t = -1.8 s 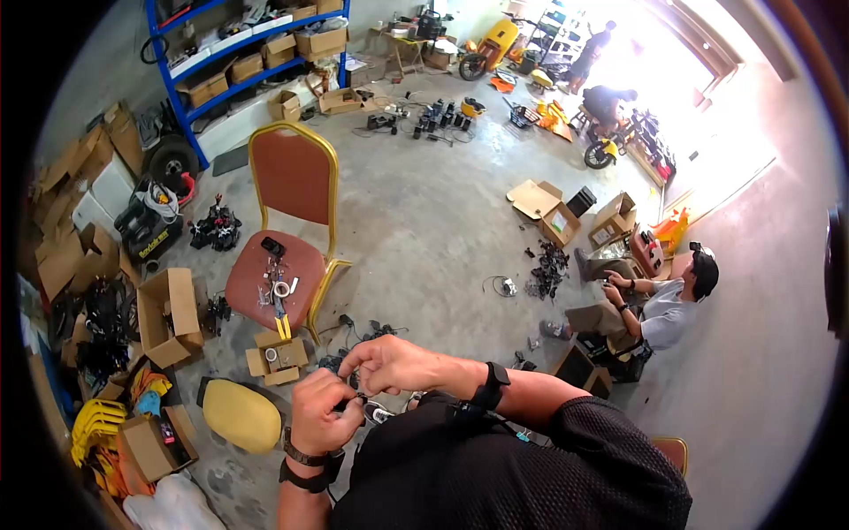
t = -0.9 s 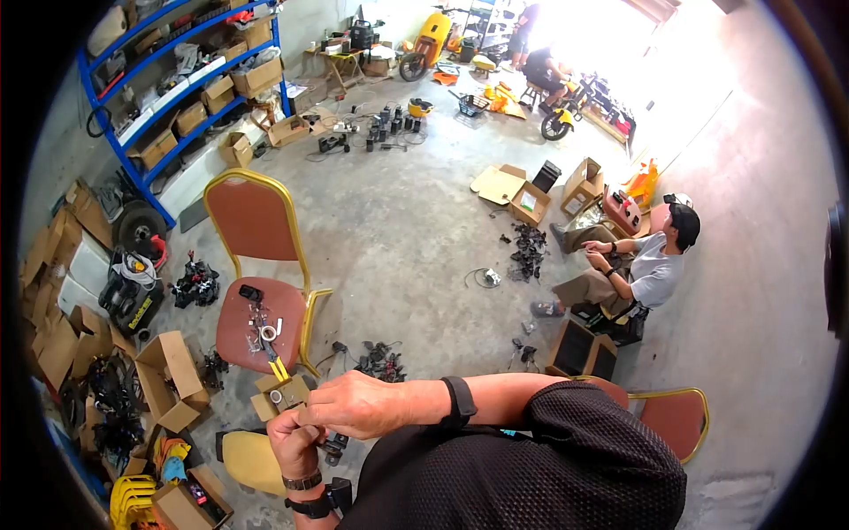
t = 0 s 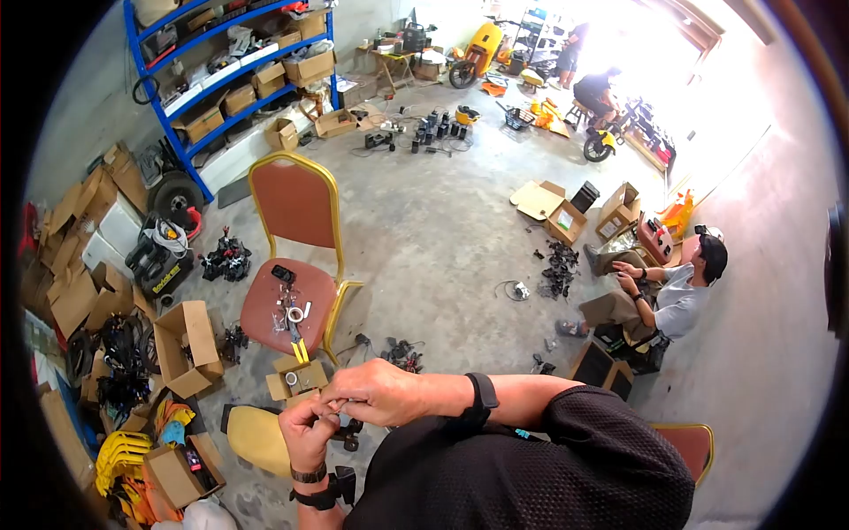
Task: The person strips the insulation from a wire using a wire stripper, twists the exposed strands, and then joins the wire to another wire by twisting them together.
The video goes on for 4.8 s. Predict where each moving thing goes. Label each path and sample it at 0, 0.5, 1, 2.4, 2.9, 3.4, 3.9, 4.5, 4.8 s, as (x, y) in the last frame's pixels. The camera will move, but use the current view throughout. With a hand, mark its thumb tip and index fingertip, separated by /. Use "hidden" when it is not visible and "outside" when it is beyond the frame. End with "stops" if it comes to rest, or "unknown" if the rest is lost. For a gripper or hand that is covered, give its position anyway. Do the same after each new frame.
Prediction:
small black switch with thin wires: (345, 428) (349, 431) (344, 429) (322, 433) (323, 436) (320, 446) (315, 433) (338, 468) (402, 455)
left hand: (334, 419)/(331, 420) (345, 424)/(339, 425) (334, 422)/(333, 425) (323, 432)/(317, 432) (314, 427)/(311, 430) (316, 435)/(315, 436) (317, 431)/(312, 433) (328, 455)/(328, 456) (390, 445)/(389, 446)
right hand: (342, 407)/(327, 398) (354, 412)/(325, 398) (349, 394)/(334, 376) (334, 415)/(303, 388) (325, 408)/(295, 395) (320, 422)/(288, 409) (327, 414)/(309, 397) (329, 444)/(305, 445) (396, 428)/(370, 431)

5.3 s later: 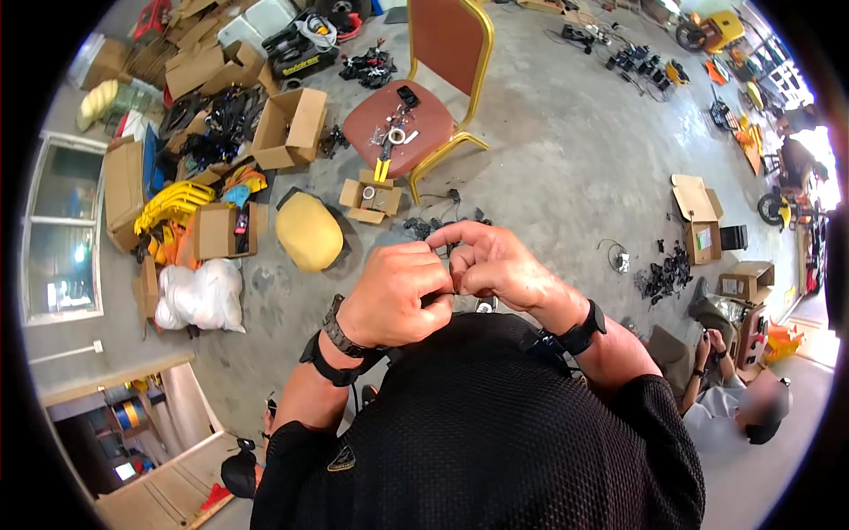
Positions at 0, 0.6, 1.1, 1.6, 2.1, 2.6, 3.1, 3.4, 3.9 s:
small black switch with thin wires: (438, 297) (425, 291) (440, 290) (453, 302) (451, 311) (450, 312) (453, 325) (453, 325) (451, 316)
left hand: (444, 296)/(438, 292) (421, 270)/(419, 269) (435, 286)/(435, 284) (451, 309)/(448, 302) (453, 315)/(449, 310) (447, 317)/(443, 312) (449, 320)/(447, 315) (454, 323)/(450, 318) (446, 315)/(442, 312)
right hand: (464, 286)/(431, 245) (441, 258)/(425, 237) (455, 275)/(435, 236) (465, 290)/(447, 267) (466, 298)/(446, 278) (472, 289)/(457, 261) (468, 309)/(455, 284) (468, 312)/(453, 276) (478, 293)/(465, 263)

